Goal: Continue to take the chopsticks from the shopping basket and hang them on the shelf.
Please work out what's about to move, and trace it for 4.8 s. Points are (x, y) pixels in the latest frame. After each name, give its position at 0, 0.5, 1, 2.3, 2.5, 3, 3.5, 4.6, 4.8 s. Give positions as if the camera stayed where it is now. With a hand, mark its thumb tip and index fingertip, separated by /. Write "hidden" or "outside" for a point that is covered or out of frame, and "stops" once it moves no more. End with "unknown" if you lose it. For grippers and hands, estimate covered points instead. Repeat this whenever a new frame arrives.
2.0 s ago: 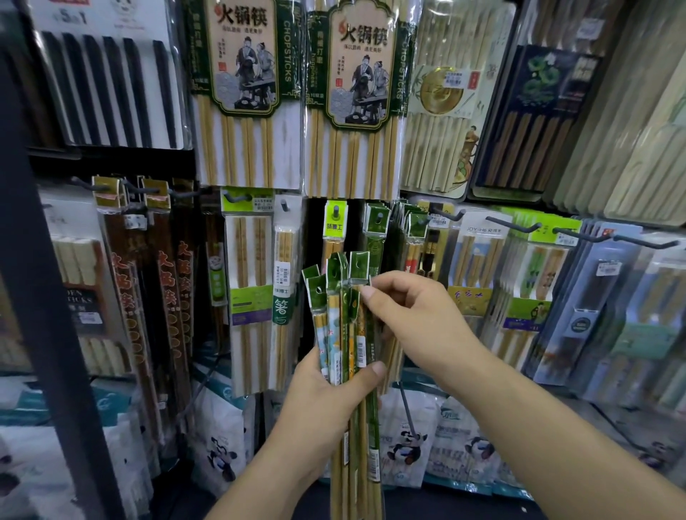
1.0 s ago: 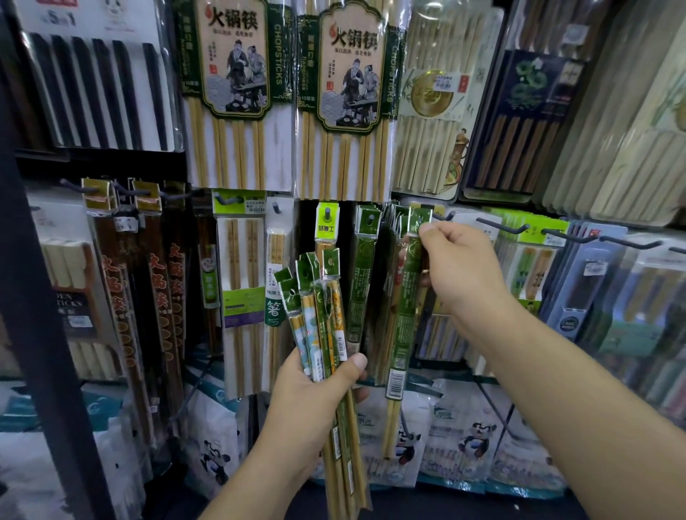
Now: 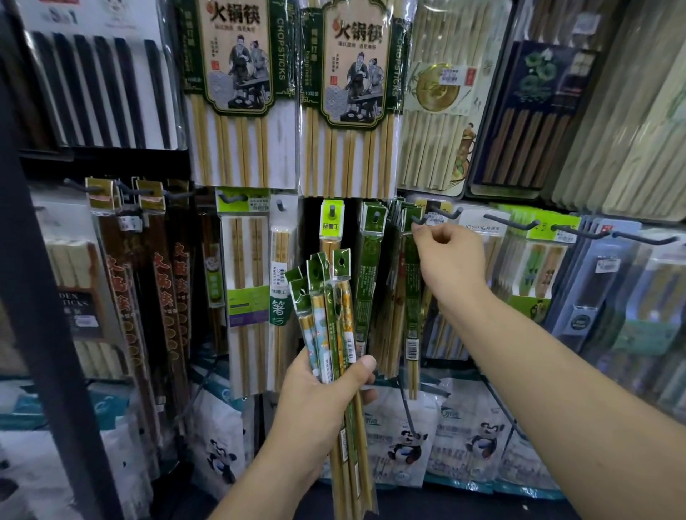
bunch of packaged chopsticks: (336, 365) (340, 370) (340, 367) (344, 372) (343, 377) (329, 374) (333, 373) (337, 375) (342, 380)
green-backed chopstick pack: (413, 306) (406, 262) (406, 262) hidden hidden hidden hidden hidden hidden
orange-patterned chopstick pack: (350, 359) (360, 364) (373, 367) (401, 295) (401, 295) (401, 295) (401, 295) hidden hidden
green-backed chopstick pack: hidden hidden (357, 388) (357, 393) (361, 393) (409, 326) (409, 313) (398, 304) (398, 304)
left hand: (367, 359)/(353, 351) (377, 363)/(365, 349) (376, 359)/(370, 346) (377, 368)/(372, 361) (382, 371)/(372, 358) (361, 353)/(359, 356) (364, 355)/(359, 358) (366, 346)/(358, 360) (358, 339)/(363, 364)
right hand: (422, 223)/(423, 249) (362, 291)/(362, 302) (374, 291)/(367, 290) (401, 262)/(399, 278) (356, 304)/(356, 307) (429, 222)/(417, 235) (436, 224)/(435, 249) (418, 241)/(419, 257) (356, 292)/(359, 294)

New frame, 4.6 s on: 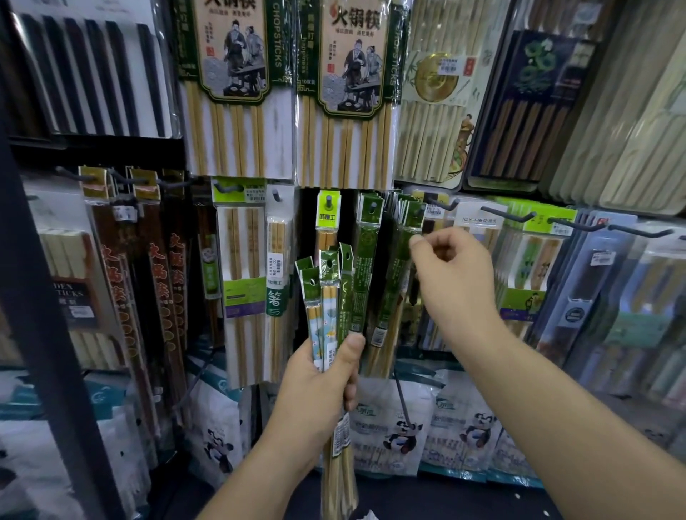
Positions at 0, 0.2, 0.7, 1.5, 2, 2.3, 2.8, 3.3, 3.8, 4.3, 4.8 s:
bunch of packaged chopsticks: (332, 365) (338, 369) (332, 368) (332, 365) (332, 365) (329, 369) (333, 372) (330, 374) (334, 372) stops
orange-patterned chopstick pack: hidden hidden (371, 363) (418, 322) (418, 316) (419, 303) (407, 259) hidden hidden hidden hidden
blue-patterned chopstick pack: hidden (341, 364) (338, 363) (335, 360) (336, 360) (332, 359) (353, 367) (406, 326) (414, 317) (403, 302) (403, 302)
red-patterned chopstick pack: hidden hidden hidden hidden hidden hidden hidden (335, 358) (340, 356) (351, 365) (379, 354)
blue-patterned chopstick pack: hidden hidden hidden hidden hidden hidden hidden (326, 374) (330, 372) (337, 381) (335, 381)
left hand: (361, 336)/(354, 350) (354, 328)/(359, 355) (365, 337)/(368, 354) (360, 335)/(353, 357) (361, 337)/(352, 357) (351, 330)/(354, 353) (351, 327)/(365, 342) (332, 325)/(342, 355) (340, 327)/(348, 355) (352, 336)/(362, 353) (349, 333)/(364, 353)
right hand: (415, 233)/(416, 248) (352, 283)/(355, 284) (380, 260)/(371, 286) (426, 219)/(417, 243) (426, 217)/(426, 245) (423, 217)/(429, 256) (366, 280)/(360, 292) (428, 216)/(418, 234) (425, 224)/(428, 249) (376, 263)/(376, 281) (386, 262)/(387, 285)

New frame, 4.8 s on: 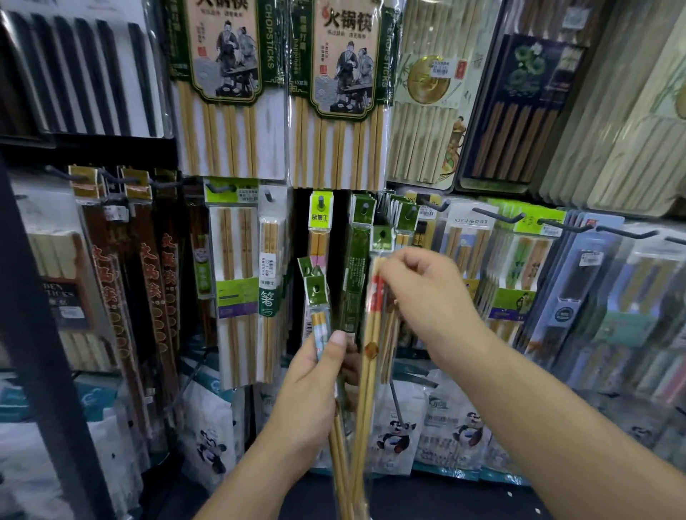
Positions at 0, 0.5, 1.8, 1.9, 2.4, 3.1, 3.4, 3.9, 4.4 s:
bunch of packaged chopsticks: (328, 375) (330, 378) (329, 380) (328, 380) (333, 376) (325, 369) (312, 370) (283, 366) (280, 380)
red-patterned chopstick pack: (370, 354) (412, 324) (413, 318) (415, 312) (384, 303) stops
blue-patterned chopstick pack: (327, 381) (327, 383) (328, 385) (327, 386) (337, 387) (335, 385) (343, 336) (331, 312) (365, 327)
left hand: (341, 333)/(356, 352) (338, 332)/(351, 348) (339, 333)/(353, 353) (342, 333)/(351, 353) (347, 327)/(367, 349) (344, 330)/(356, 343) (315, 326)/(334, 344) (266, 316)/(298, 332) (275, 326)/(294, 345)
right hand: (378, 263)/(379, 285) (416, 212)/(416, 253) (417, 218)/(419, 263) (417, 221)/(417, 261) (342, 293)/(348, 286) (343, 289)/(356, 303) (383, 227)/(370, 241) (379, 200)/(379, 231) (383, 198)/(383, 230)

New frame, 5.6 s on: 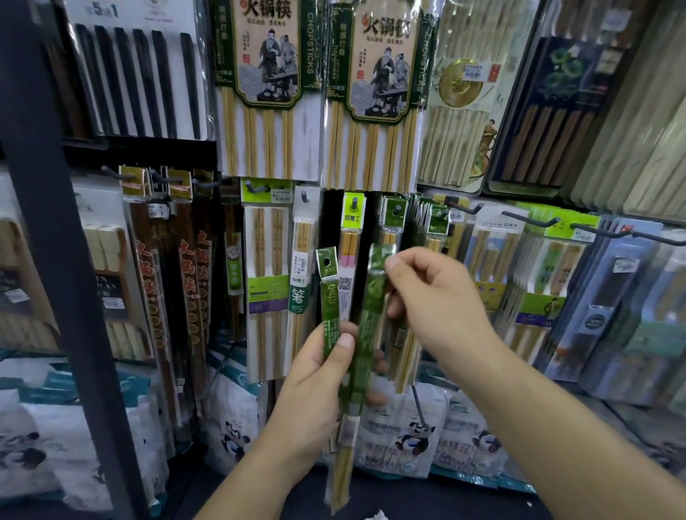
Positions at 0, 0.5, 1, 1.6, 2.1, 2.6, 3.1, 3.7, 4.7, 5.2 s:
green-backed chopstick pack: (361, 365) (418, 316) (421, 320) (428, 314) hidden hidden hidden hidden hidden hidden
green-backed chopstick pack: hidden (335, 370) (337, 377) (396, 379) (431, 312) (434, 318) (437, 321) (442, 324) (428, 293) (428, 295)
left hand: (350, 336)/(367, 336) (345, 338)/(368, 343) (345, 329)/(363, 347) (399, 340)/(414, 349) (431, 290)/(440, 277) (431, 285)/(439, 273) (435, 288)/(436, 274) (436, 285)/(440, 271) (449, 266)/(414, 249) (440, 272)/(406, 261)
right hand: (391, 256)/(381, 276) (453, 213)/(445, 237) (451, 225)/(451, 247) (418, 261)/(417, 280) (455, 199)/(451, 234) (457, 203)/(454, 239) (459, 206)/(457, 242) (461, 204)/(470, 249) (446, 271)/(432, 253) (449, 278)/(428, 261)

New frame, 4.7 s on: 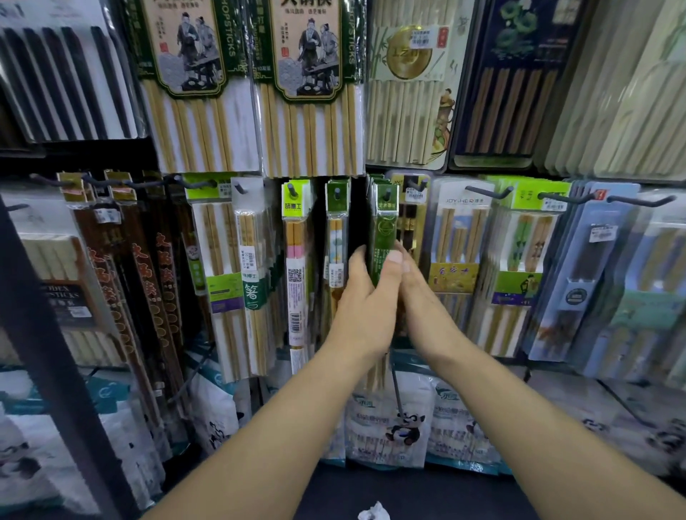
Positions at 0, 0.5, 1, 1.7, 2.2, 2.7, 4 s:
green-backed chopstick pack: (382, 279) (386, 281) (386, 279) (346, 271) (371, 285) stops
left hand: (397, 249)/(371, 234) (389, 256)/(368, 248) (389, 303)/(371, 286) (329, 272)/(335, 283) (334, 294)/(321, 269) (330, 284)/(314, 259) (333, 349)/(328, 328)
right hand: (397, 254)/(392, 236) (405, 262)/(390, 246) (396, 313)/(380, 288) (361, 289)/(365, 268) (371, 299)/(386, 284) (368, 300)/(377, 284) (332, 362)/(350, 323)

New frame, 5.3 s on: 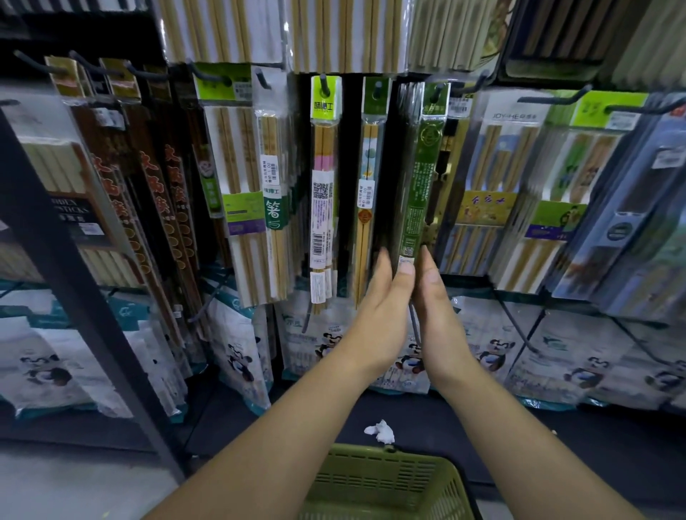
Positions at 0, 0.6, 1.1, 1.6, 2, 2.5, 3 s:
left hand: (410, 258)/(384, 243) (308, 262)/(321, 257) (302, 215)/(335, 215) (303, 260)/(306, 246) (261, 214)/(261, 201) (269, 183)/(295, 189) (277, 220)/(289, 208)
right hand: (426, 268)/(421, 241) (400, 281)/(394, 242) (315, 233)/(332, 209) (318, 287)/(331, 248) (255, 241)/(285, 205) (281, 183)/(305, 176) (267, 219)/(295, 201)

